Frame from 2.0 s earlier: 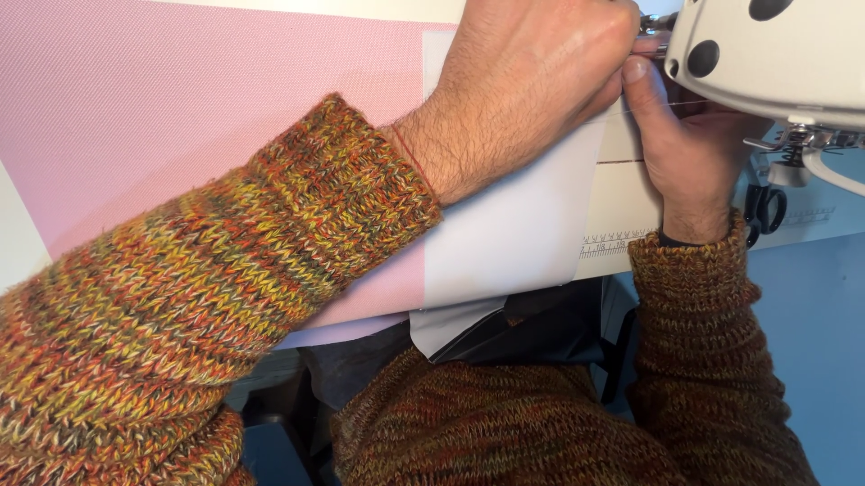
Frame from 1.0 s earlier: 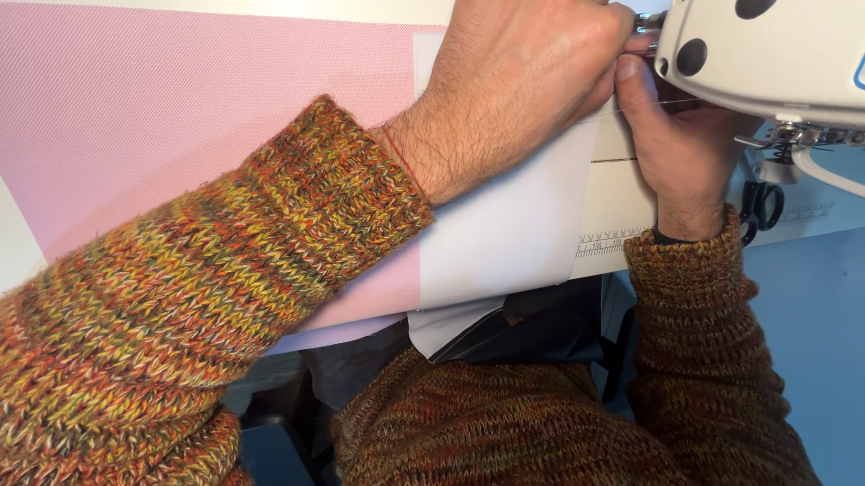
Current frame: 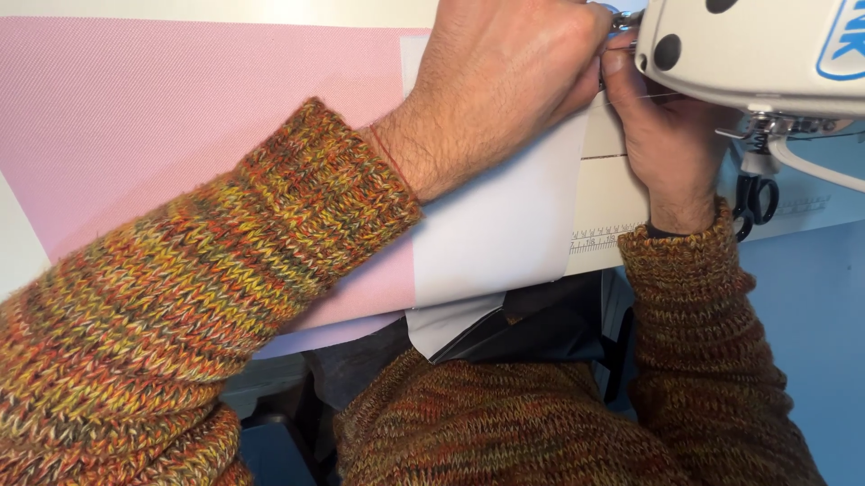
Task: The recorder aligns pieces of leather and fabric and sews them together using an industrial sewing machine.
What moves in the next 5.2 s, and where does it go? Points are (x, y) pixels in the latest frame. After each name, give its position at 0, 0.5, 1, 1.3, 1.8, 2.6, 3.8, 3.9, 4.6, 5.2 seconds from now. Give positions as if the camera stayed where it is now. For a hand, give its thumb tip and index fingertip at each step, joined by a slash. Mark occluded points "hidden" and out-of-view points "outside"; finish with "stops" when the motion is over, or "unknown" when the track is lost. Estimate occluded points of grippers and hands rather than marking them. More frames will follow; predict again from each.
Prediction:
black-handled scissors: (752, 180) (752, 180) (752, 180) (752, 180) (752, 180) (752, 180) (742, 122) (724, 118) (572, 209) (601, 171)
thin white sewing thread: (654, 96) (587, 90) (590, 99) (609, 114) (588, 111) (594, 108) (601, 96) (598, 87) (601, 113) (614, 126)
left hand: (588, 56)/(563, 44) (573, 103)/(569, 92) (572, 103)/(571, 86) (586, 126)/(587, 100) (573, 126)/(571, 106) (565, 124)/(569, 103) (585, 110)/(575, 94) (577, 95)/(574, 81) (578, 117)/(583, 106) (587, 84)/(609, 80)
right hand: (615, 63)/(624, 48) (648, 161)/(642, 158) outside (628, 154)/(690, 83) (592, 109)/(609, 102) (631, 118)/(658, 57) (721, 179)/(745, 164) (708, 167)/(731, 151) (565, 279)/(558, 259) (589, 227)/(586, 215)

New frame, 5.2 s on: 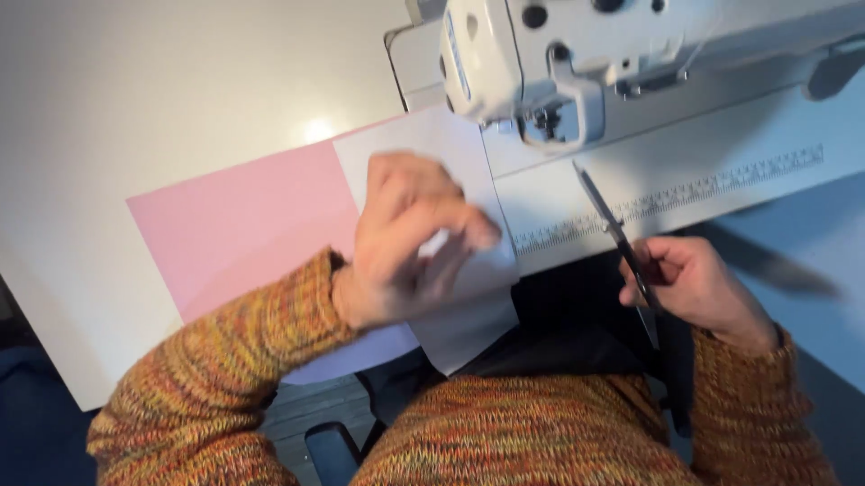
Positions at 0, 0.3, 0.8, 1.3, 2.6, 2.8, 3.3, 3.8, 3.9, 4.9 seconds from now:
black-handled scissors: (619, 236) (650, 248) hidden hidden hidden hidden hidden hidden hidden hidden
thin white sewing thread: (508, 250) (449, 248) (450, 261) (471, 160) hidden hidden (467, 171) stops
left hand: (488, 223)/(483, 228) (407, 318)/(425, 311) (387, 307)/(402, 326) (463, 171)/(454, 171) (452, 158)/(438, 154) (447, 166)/(431, 159) (448, 159)/(439, 162) (457, 168)/(442, 162) stops
right hand: (633, 287)/(628, 276) (645, 282)/(643, 261) unknown

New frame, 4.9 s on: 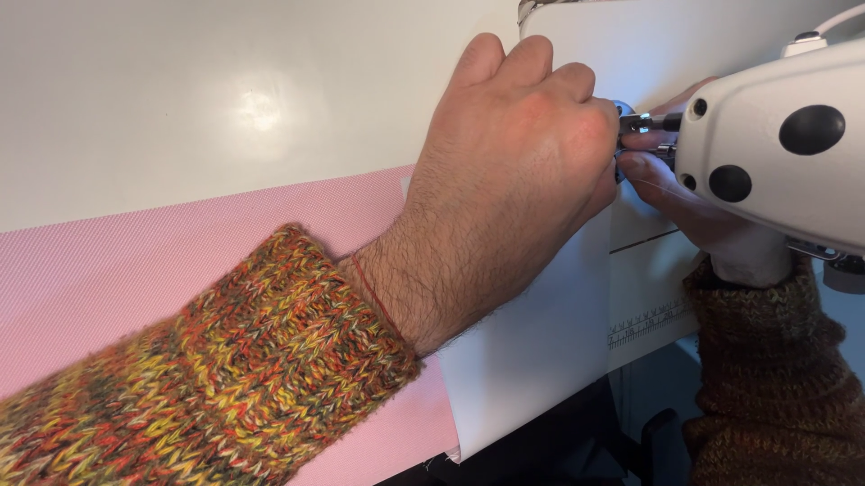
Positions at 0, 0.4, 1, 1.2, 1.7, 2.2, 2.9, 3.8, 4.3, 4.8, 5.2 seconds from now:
pink and white fabric panel with black leather layer: (378, 337) (378, 337) (378, 337) (378, 337) (378, 337) (378, 337) (378, 337) (389, 309) (374, 283) (371, 273) (378, 267)
thin white sewing thread: (641, 182) (634, 183) (629, 184) (626, 183) (628, 189) (604, 155) (616, 160) (668, 201) (663, 201) hidden hidden
left hand: (599, 168)/(571, 155) (595, 167)/(569, 162) (586, 172)/(563, 163) (589, 173)/(560, 168) (581, 173)/(553, 169) (594, 167)/(552, 166) (606, 131)/(593, 139) (644, 300)/(672, 208) (632, 270)/(661, 161) (617, 268)/(627, 148) (612, 268)/(615, 136)
right hand: (662, 171)/(666, 127) (627, 168)/(655, 113) (620, 165)/(643, 123) (618, 163)/(639, 120) (615, 175)/(637, 120) (627, 143)/(641, 123) (602, 195)/(607, 182) (653, 240)/(668, 234) (641, 249)/(653, 243) (632, 232)/(630, 221) (626, 231)/(620, 224)

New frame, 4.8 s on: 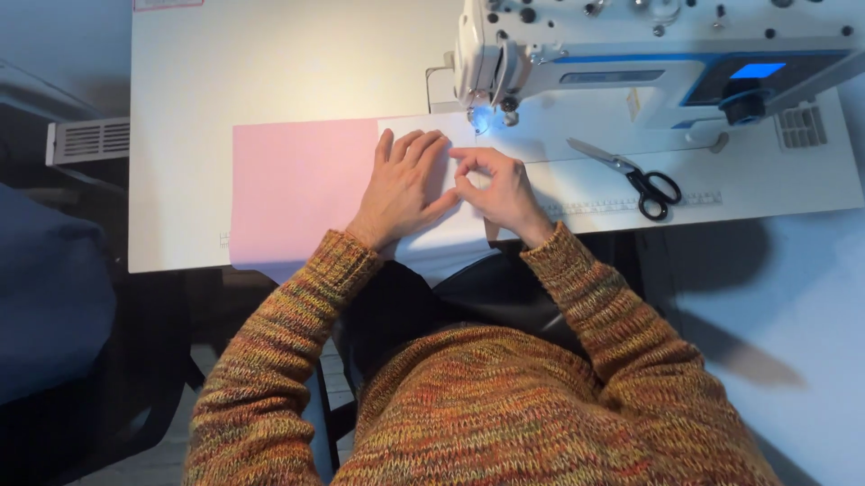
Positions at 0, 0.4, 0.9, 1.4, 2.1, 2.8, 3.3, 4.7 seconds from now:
pink and white fabric panel with black leather layer: (361, 203) (365, 202) (362, 200) (364, 201) (373, 202) (376, 198) (371, 195) (381, 209)
thin white sewing thread: hidden hidden hidden hidden (461, 127) (447, 85) hidden hidden
left hand: (455, 195)/(438, 138) (457, 197)/(429, 133) (456, 193)/(429, 132) (449, 184)/(432, 132) (450, 130)/(433, 127) (437, 81)/(419, 81) (430, 168)/(424, 131) (438, 185)/(427, 140)
right hand: (458, 176)/(461, 173) (448, 173)/(450, 172) (462, 187)/(462, 185) (446, 173)/(449, 172) (446, 183)/(458, 187) (446, 182)/(457, 187) (446, 178)/(455, 182) (493, 287)/(487, 273)

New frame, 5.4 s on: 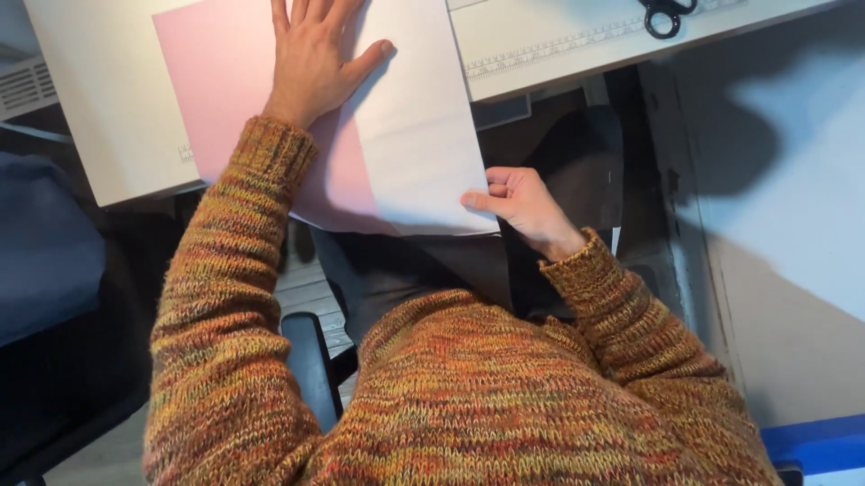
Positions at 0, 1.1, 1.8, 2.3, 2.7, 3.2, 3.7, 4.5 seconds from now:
right hand: (466, 198)/(460, 187) (473, 209)/(459, 216) (478, 220)/(467, 231) (477, 216)/(470, 237) (475, 219)/(470, 238) (475, 218)/(469, 238) (475, 220)/(467, 235) (475, 219)/(463, 228)

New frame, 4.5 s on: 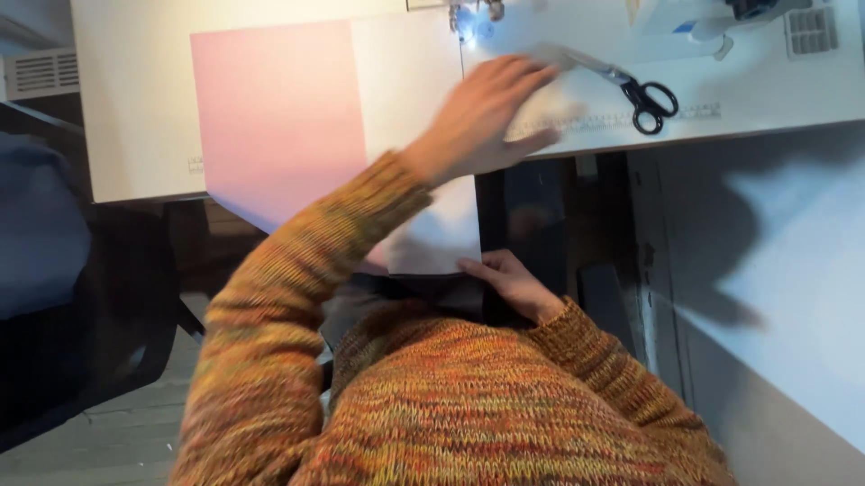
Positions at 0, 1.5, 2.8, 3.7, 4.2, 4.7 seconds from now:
pink and white fabric panel with black leather layer: (351, 142) (329, 154) (328, 146) (337, 132) (337, 126) (336, 116)
left hand: (553, 137)/(548, 69) (675, 133)/(649, 47) (363, 177)/(329, 112) (354, 154)/(323, 95) (357, 143)/(324, 82) (360, 138)/(321, 67)
right hand: (463, 265)/(450, 272) (455, 276)/(446, 285) (457, 261)/(455, 284) (463, 243)/(463, 261) (462, 230)/(461, 246) (460, 218)/(453, 232)

